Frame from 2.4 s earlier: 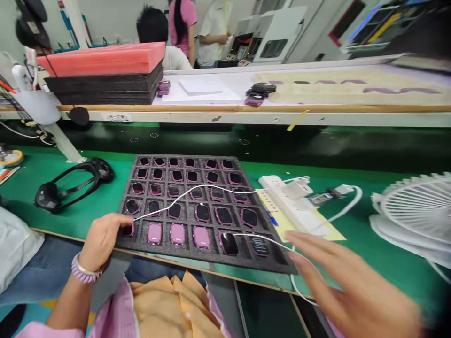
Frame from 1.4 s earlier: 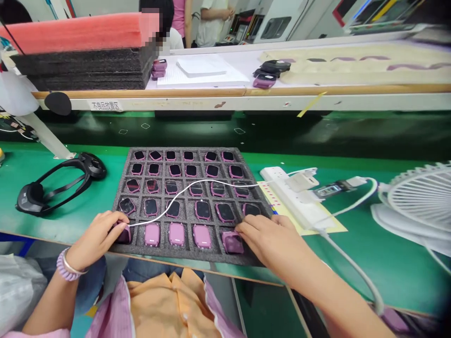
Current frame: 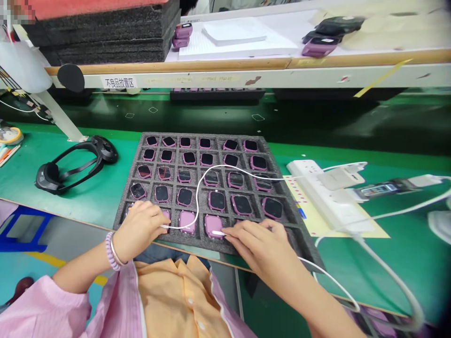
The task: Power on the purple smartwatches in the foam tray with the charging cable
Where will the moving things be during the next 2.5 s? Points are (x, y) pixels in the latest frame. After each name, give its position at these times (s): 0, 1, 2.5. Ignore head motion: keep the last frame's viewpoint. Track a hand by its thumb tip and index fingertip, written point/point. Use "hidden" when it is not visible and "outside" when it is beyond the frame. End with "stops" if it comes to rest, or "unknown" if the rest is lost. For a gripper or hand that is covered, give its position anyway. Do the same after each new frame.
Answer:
white charging cable: (204, 174) (204, 165) (203, 168)
white charging cable: (321, 269) (314, 259) (282, 265)
left hand: (166, 229)/(167, 225) (165, 211)/(168, 218) (153, 206)/(156, 204)
right hand: (234, 231)/(223, 234) (230, 217)/(224, 225) (201, 215)/(195, 221)

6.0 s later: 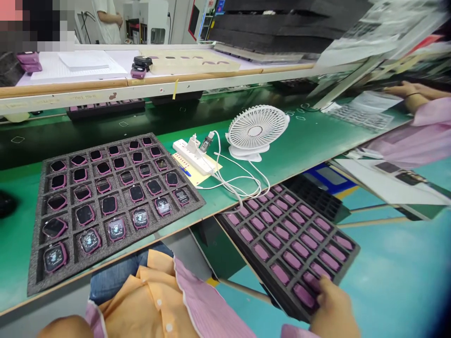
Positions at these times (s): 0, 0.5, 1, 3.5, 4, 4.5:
black foam tray of purple watches: hidden hidden (294, 250) (138, 191) (151, 181) (144, 189)
purple smartwatch: hidden hidden hidden (5, 192) (65, 165) (44, 172)
purple smartwatch: hidden hidden hidden (54, 173) (88, 157) (74, 163)
purple smartwatch: hidden hidden hidden (73, 168) (106, 152) (91, 157)
purple smartwatch: hidden hidden hidden (99, 160) (123, 148) (110, 152)
purple smartwatch: hidden hidden hidden (118, 154) (136, 144) (125, 148)
purple smartwatch: hidden hidden hidden (139, 146) (151, 139) (139, 144)
purple smartwatch: hidden hidden hidden (10, 205) (68, 178) (51, 187)
purple smartwatch: hidden hidden hidden (151, 164) (161, 149) (149, 154)
purple smartwatch: hidden hidden hidden (123, 172) (144, 155) (133, 159)

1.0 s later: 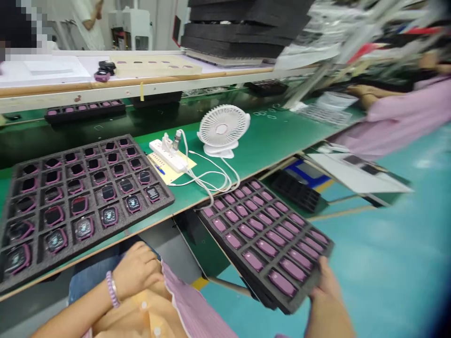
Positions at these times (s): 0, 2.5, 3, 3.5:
black foam tray of purple watches: (266, 240) (120, 186) (137, 181) (128, 188)
purple smartwatch: hidden outside (42, 169) (13, 176)
purple smartwatch: hidden (18, 175) (68, 161) (48, 166)
purple smartwatch: hidden (36, 169) (86, 156) (65, 160)
purple smartwatch: hidden (64, 160) (104, 151) (85, 154)
purple smartwatch: hidden (80, 154) (115, 146) (98, 150)
purple smartwatch: hidden (99, 146) (130, 141) (112, 146)
purple smartwatch: hidden outside (45, 182) (21, 190)
purple smartwatch: hidden (108, 162) (139, 150) (120, 155)
purple smartwatch: hidden (84, 170) (123, 157) (105, 160)
left hand: (165, 276)/(158, 274) (83, 274)/(92, 226) (98, 313)/(135, 270) outside

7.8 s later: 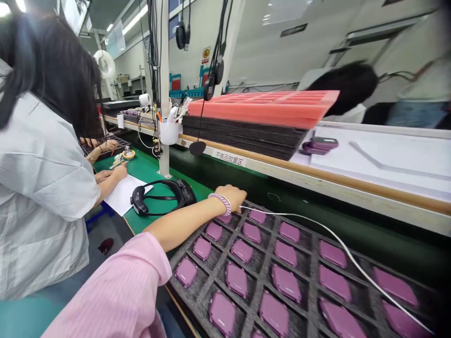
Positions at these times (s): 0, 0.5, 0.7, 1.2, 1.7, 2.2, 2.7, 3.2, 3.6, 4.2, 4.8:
white charging cable: (324, 227) (339, 238) (361, 254) (442, 266) (373, 238) (345, 238) (357, 232) (397, 237) (294, 210) (317, 225) (298, 217)
white charging cable: hidden outside outside hidden outside outside outside (409, 286) (411, 279) outside outside
purple smartwatch: (238, 202) (237, 199) (244, 197) (246, 197) (243, 199) (243, 200) (242, 198) hidden hidden hidden hidden
purple smartwatch: (395, 286) (395, 286) (395, 286) (395, 286) (395, 286) (395, 286) (395, 286) (395, 286) (403, 278) (403, 281) hidden
left hand: (240, 211)/(242, 199) (249, 195)/(241, 200) (251, 190)/(241, 197) (257, 193)/(245, 198) (253, 193)/(241, 200) (247, 194)/(243, 201) (249, 191)/(247, 194) (265, 214)/(265, 214) (270, 207)/(270, 204) (270, 202)/(264, 209) (275, 208)/(262, 210)

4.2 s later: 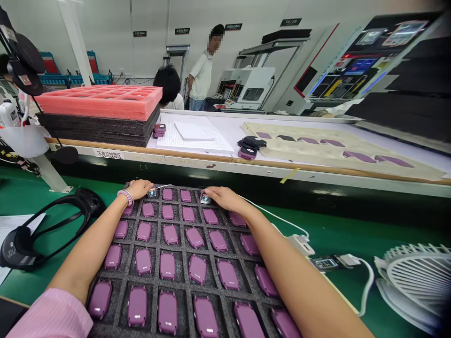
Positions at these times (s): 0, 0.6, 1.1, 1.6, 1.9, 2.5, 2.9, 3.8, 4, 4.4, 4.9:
white charging cable: (176, 187) (168, 186) (169, 183) (188, 180) (197, 183) (213, 186) (215, 186) (181, 192) (183, 194) (183, 191) (181, 197)
white charging cable: (222, 202) (241, 208) (185, 194) (189, 196) (190, 200) hidden hidden (251, 221) (243, 215) (241, 222) (297, 291)
left hand: (152, 184)/(152, 189) (156, 186)/(151, 191) (160, 182)/(160, 182) (171, 200)/(171, 195) (170, 191)/(169, 189) (169, 187)/(170, 192) (171, 187)/(172, 192) (130, 200)/(131, 201) (125, 198)/(128, 199) (123, 203)/(133, 206) (134, 210)/(123, 213)
right hand: (204, 189)/(201, 195) (196, 191)/(191, 192) (185, 197)/(183, 193) (188, 194)/(189, 199) (185, 205)/(186, 200) (185, 189)/(183, 196) (188, 188)/(184, 195) (250, 219)/(246, 220) (244, 215)/(238, 215) (244, 222)/(234, 220) (239, 214)/(234, 215)

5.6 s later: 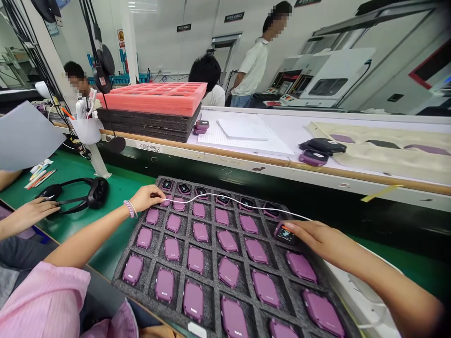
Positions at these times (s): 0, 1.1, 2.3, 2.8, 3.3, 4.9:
white charging cable: (215, 194) (244, 194) (189, 201) (182, 202) (219, 187) (241, 186)
white charging cable: (356, 324) (256, 227) hidden hidden hidden (327, 268)
purple smartwatch: (249, 223) (250, 222) hidden hidden (252, 227) (224, 214)
left hand: (165, 200)/(165, 201) (171, 190)/(170, 197) (164, 198)/(159, 200) (165, 195)/(164, 196) (180, 198)/(180, 197) (186, 192)/(192, 185)
right hand: (285, 223)/(279, 230) (255, 227)/(246, 225) unknown

